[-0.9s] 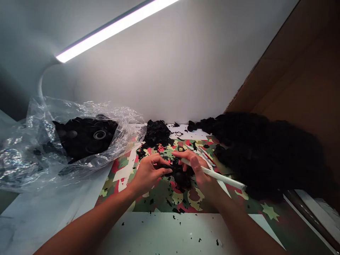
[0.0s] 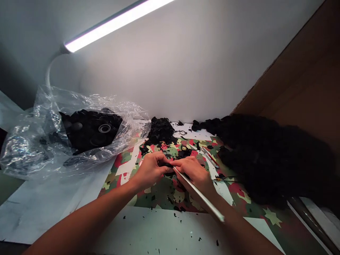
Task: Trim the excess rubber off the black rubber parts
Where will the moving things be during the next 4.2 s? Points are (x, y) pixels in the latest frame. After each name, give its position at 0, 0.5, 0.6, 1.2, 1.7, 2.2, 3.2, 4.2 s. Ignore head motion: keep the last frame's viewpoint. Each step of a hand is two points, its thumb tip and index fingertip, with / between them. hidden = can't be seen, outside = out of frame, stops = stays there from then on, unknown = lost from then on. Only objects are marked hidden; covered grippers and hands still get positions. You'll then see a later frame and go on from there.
long white trimming tool: (198, 193) (202, 187) (201, 188) (186, 192) (211, 167) (218, 173) (204, 196) (205, 178)
round black rubber part: (169, 166) (168, 166) (168, 166) (168, 166) (171, 161) (172, 159) (169, 165) (172, 166)
left hand: (172, 169)/(171, 169) (170, 167)/(170, 168) (168, 168)/(169, 169) (165, 169)/(167, 170) (176, 166)/(176, 157) (176, 165)/(173, 155) (174, 168)/(167, 167) (176, 169)/(167, 169)
right hand: (178, 167)/(172, 168) (177, 170)/(176, 175) (175, 171)/(175, 176) (175, 167)/(171, 171) (186, 153)/(186, 157) (191, 155)/(193, 161) (179, 171)/(173, 173) (181, 161)/(179, 164)

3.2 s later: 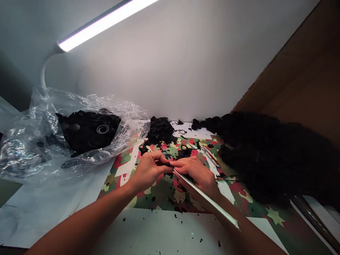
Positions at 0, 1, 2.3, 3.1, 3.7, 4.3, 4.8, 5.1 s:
long white trimming tool: (205, 198) (206, 179) (199, 186) (197, 202) (219, 161) (201, 190) (214, 188) (207, 187)
round black rubber part: (169, 166) (172, 167) (167, 170) (165, 172) (173, 162) (174, 165) (176, 164) (142, 133)
left hand: (174, 168)/(167, 168) (176, 170)/(167, 170) (171, 172)/(161, 171) (164, 175)/(162, 173) (176, 169)/(174, 155) (178, 172)/(175, 159) (177, 170)/(173, 160) (142, 135)/(147, 129)
right hand: (179, 172)/(173, 174) (181, 162)/(179, 165) (177, 167)/(172, 168) (173, 179)/(169, 183) (192, 149)/(192, 154) (179, 162)/(179, 171) (183, 158)/(188, 175) (188, 159)/(188, 170)

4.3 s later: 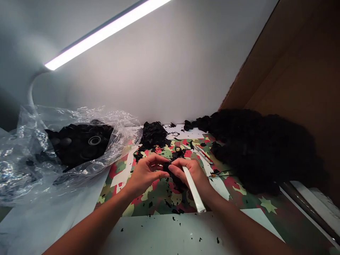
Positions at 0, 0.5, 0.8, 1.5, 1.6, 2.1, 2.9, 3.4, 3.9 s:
long white trimming tool: (193, 188) (204, 184) (199, 185) (187, 167) (185, 168) (210, 157) (195, 179) (193, 157) (200, 177)
round black rubber part: (167, 167) (168, 166) (133, 139) hidden hidden hidden hidden hidden hidden
left hand: (170, 174)/(168, 162) (169, 172)/(165, 163) (133, 142)/(137, 135) (150, 139)/(151, 138) (172, 154)/(173, 148) (175, 169)/(170, 160) (172, 165)/(166, 159) (172, 168)/(165, 157) (170, 164)/(168, 157)
right hand: (170, 164)/(172, 172) (173, 159)/(180, 176) (179, 160)/(181, 171) (180, 156)/(179, 153) (178, 158)/(175, 155) (193, 144)/(180, 146) (175, 165)/(175, 170) (188, 155)/(189, 159) (176, 165)/(178, 170)

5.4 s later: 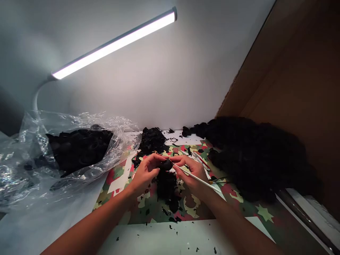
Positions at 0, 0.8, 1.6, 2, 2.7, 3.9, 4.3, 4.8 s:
long white trimming tool: (198, 178) (185, 183) (182, 180) (189, 165) (183, 182) (178, 179) (183, 169) (183, 182)
round black rubber part: (165, 165) (166, 170) (172, 173) (177, 182) (167, 165) (166, 167) (164, 169) (166, 164)
left hand: (164, 168)/(166, 161) (167, 174)/(171, 166) (169, 172)/(172, 179) (172, 183)/(175, 187) (168, 170)/(166, 161) (169, 170)/(167, 159) (165, 166)/(166, 161) (162, 161)/(164, 162)
right hand: (175, 166)/(176, 171) (173, 165)/(169, 161) (171, 165)/(175, 171) (183, 158)/(182, 162) (172, 166)/(170, 159) (175, 169)/(170, 170) (188, 161)/(184, 158) (173, 165)/(174, 165)

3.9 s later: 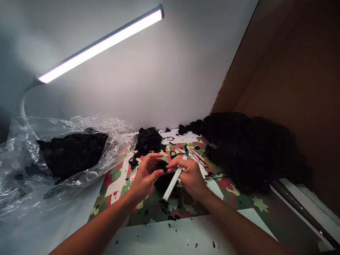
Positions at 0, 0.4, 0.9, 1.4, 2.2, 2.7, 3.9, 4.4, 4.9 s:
long white trimming tool: (175, 178) (180, 167) (179, 180) (176, 182) (178, 174) (174, 181) (173, 185) (183, 166) (179, 177)
round black rubber part: (162, 166) (160, 169) (162, 163) (163, 167) (155, 168) (158, 164) (164, 171) (165, 176) (161, 169)
left hand: (165, 170)/(163, 158) (161, 166)/(162, 161) (158, 161)/(160, 161) (167, 174)/(162, 163) (157, 158)/(157, 165) (164, 165)/(163, 160) (169, 172)/(166, 171) (172, 180)/(169, 176) (163, 168)/(161, 166)
right hand: (171, 168)/(166, 169) (184, 159)/(180, 156) (169, 164)/(170, 164) (168, 162)/(171, 169) (179, 163)/(182, 164) (165, 163)/(164, 168) (169, 167)/(170, 172) (180, 154)/(182, 161) (173, 161)/(171, 161)

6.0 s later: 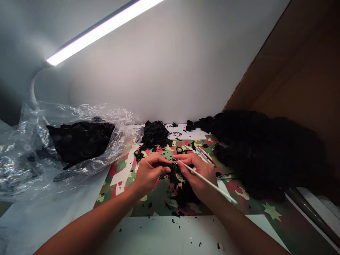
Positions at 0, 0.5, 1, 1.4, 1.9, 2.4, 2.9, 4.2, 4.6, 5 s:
long white trimming tool: (207, 181) (214, 173) (207, 184) (198, 184) (207, 162) (217, 182) (205, 181) (208, 180) (207, 165) (208, 156)
round black rubber part: (172, 166) (168, 158) (169, 158) (169, 159) (164, 155) (167, 157) (167, 157) (169, 158) (168, 159) (162, 161)
left hand: (172, 167)/(172, 164) (165, 156)/(167, 151) (169, 162)/(167, 154) (172, 164)/(166, 156) (161, 153)/(167, 150) (164, 156)/(168, 151) (163, 156)/(166, 151) (170, 162)/(169, 153) (171, 165)/(168, 147) (166, 161)/(173, 153)
right hand: (180, 162)/(178, 167) (183, 158)/(184, 164) (176, 167)/(176, 172) (181, 159)/(180, 166) (182, 153)/(186, 160) (187, 158)/(176, 155) (176, 169)/(178, 174) (177, 164)/(181, 176) (183, 154)/(186, 163) (191, 149)/(190, 161)

